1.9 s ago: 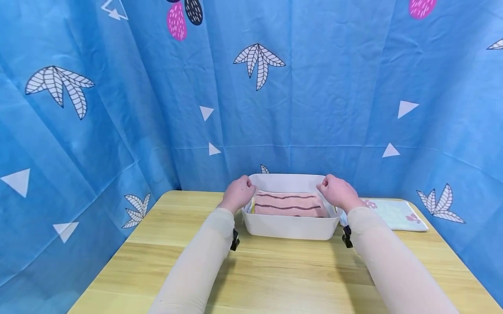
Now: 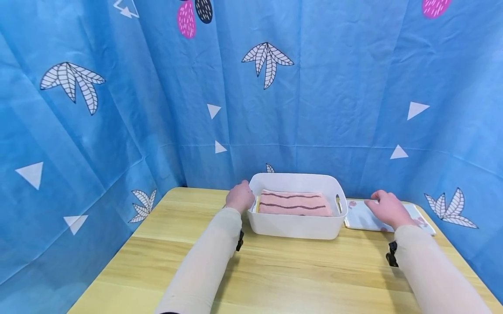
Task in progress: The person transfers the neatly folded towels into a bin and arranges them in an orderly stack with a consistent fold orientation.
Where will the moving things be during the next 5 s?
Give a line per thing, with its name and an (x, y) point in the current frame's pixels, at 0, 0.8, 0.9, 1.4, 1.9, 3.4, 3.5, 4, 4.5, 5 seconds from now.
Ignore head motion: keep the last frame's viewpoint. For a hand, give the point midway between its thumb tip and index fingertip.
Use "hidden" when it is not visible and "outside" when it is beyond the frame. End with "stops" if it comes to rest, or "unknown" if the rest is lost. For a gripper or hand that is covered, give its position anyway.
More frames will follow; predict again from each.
white folded towel with pink flowers: (389, 216) (389, 216) (389, 216) (388, 216) (390, 218) (397, 240) (397, 241) (402, 256) (392, 263) (382, 270)
right hand: (367, 200) (366, 206) (365, 206) (364, 210) (363, 215) (371, 236) (371, 236) (375, 250) unknown

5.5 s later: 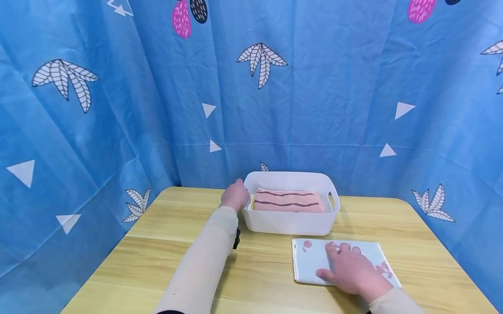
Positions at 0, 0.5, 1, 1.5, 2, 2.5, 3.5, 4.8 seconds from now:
white folded towel with pink flowers: (343, 263) (306, 262) (294, 260) (294, 261) (297, 260) (297, 260) (296, 260) (293, 256)
left hand: (239, 188) (239, 188) (240, 187) (242, 191) (241, 209) (244, 228) (249, 265) (245, 259)
right hand: (319, 259) (287, 258) (277, 257) (282, 257) (297, 249) (330, 247) (330, 263) (329, 253)

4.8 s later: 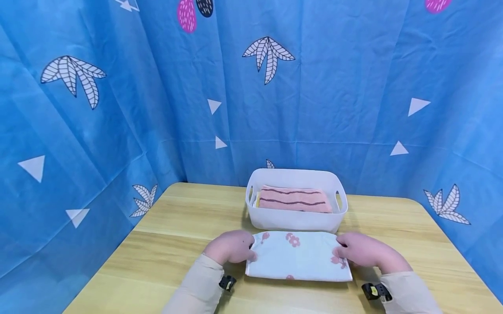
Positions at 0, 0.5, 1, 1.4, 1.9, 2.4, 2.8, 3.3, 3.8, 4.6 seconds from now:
white folded towel with pink flowers: (298, 256) (297, 250) (297, 244) (296, 241) (295, 232) (295, 221) (296, 210) (297, 194) (295, 186) (294, 187)
left hand: (249, 257) (247, 251) (247, 245) (248, 239) (248, 228) (248, 218) (252, 208) (254, 192) (253, 183) (256, 183)
right hand: (335, 254) (335, 248) (336, 243) (336, 240) (335, 231) (334, 222) (335, 210) (335, 194) (331, 186) (326, 183)

